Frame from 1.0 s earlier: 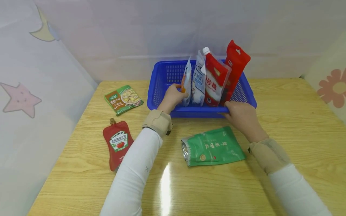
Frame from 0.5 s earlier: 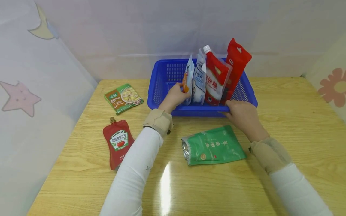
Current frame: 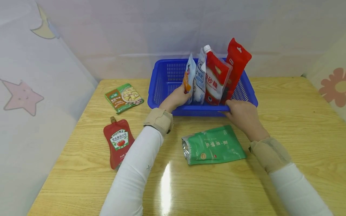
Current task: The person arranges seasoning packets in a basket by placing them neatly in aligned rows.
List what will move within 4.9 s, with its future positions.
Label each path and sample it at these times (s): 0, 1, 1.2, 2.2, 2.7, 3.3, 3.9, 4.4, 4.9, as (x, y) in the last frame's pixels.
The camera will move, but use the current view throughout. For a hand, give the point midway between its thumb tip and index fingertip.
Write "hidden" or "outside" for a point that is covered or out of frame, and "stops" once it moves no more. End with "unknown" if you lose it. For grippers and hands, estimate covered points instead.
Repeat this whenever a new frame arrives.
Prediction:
left hand: (193, 87) (193, 88) (191, 87) (188, 89) (185, 83) (209, 120) (206, 139) (206, 141) (205, 149)

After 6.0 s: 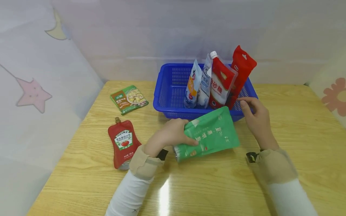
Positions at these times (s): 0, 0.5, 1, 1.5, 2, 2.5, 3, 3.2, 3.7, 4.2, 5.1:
green salt pouch: (207, 135) (211, 110) (197, 95) (193, 94) (195, 95) (189, 97) (186, 100) (185, 101) (182, 105) (177, 107) (170, 102)
left hand: (198, 139) (201, 121) (195, 107) (194, 105) (193, 105) (186, 102) (188, 97) (191, 96) (193, 99) (190, 106) (179, 102)
right hand: (243, 101) (251, 98) (215, 113) (198, 121) (198, 120) (197, 122) (200, 123) (200, 122) (199, 124) (194, 129) (199, 122)

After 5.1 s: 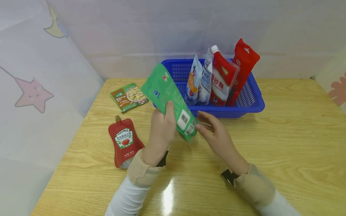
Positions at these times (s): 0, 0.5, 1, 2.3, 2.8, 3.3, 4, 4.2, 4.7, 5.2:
green salt pouch: (170, 100) (184, 101) (182, 100) (177, 97) (162, 74) (170, 70) (179, 78) stops
left hand: (178, 100) (198, 111) (195, 114) (190, 105) (177, 81) (180, 76) (184, 83) (184, 84) (184, 89) (183, 95)
right hand: (200, 119) (203, 119) (204, 117) (230, 112) stops

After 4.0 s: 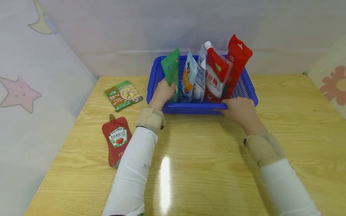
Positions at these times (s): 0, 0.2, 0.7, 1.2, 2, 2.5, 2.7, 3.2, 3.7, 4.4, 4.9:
left hand: (178, 80) (178, 81) (178, 86) (178, 93) (181, 91) (178, 77) (174, 73) (157, 85) (124, 122) (121, 140) (125, 137)

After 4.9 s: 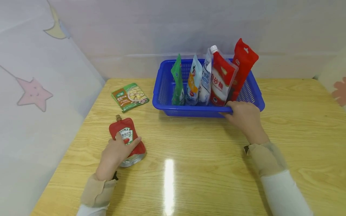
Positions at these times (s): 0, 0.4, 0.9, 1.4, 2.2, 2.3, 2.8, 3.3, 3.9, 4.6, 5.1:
red Heinz ketchup pouch: (126, 141) (127, 141) (134, 138) (135, 136) (144, 131) (145, 129) (139, 133) (140, 123) (183, 115) (209, 112) (213, 118)
left hand: (131, 137) (131, 138) (135, 135) (137, 132) (140, 129) (141, 127) (135, 131) (134, 120) (177, 112) (206, 110) (210, 117)
right hand: (229, 111) (229, 111) (229, 111) (229, 111) (229, 110) (229, 110) (225, 109) (231, 98) (209, 106) (218, 102) (222, 100)

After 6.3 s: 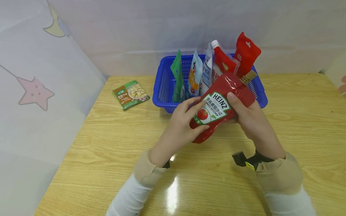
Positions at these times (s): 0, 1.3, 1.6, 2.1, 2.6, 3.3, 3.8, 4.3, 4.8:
red Heinz ketchup pouch: (216, 109) (203, 114) (201, 110) (187, 105) (157, 90) (126, 87) (125, 79) (136, 71) (153, 68)
left hand: (212, 115) (194, 120) (195, 122) (190, 114) (167, 93) (132, 83) (129, 74) (140, 66) (157, 66)
right hand: (230, 91) (210, 109) (209, 111) (222, 98) (220, 109) stops

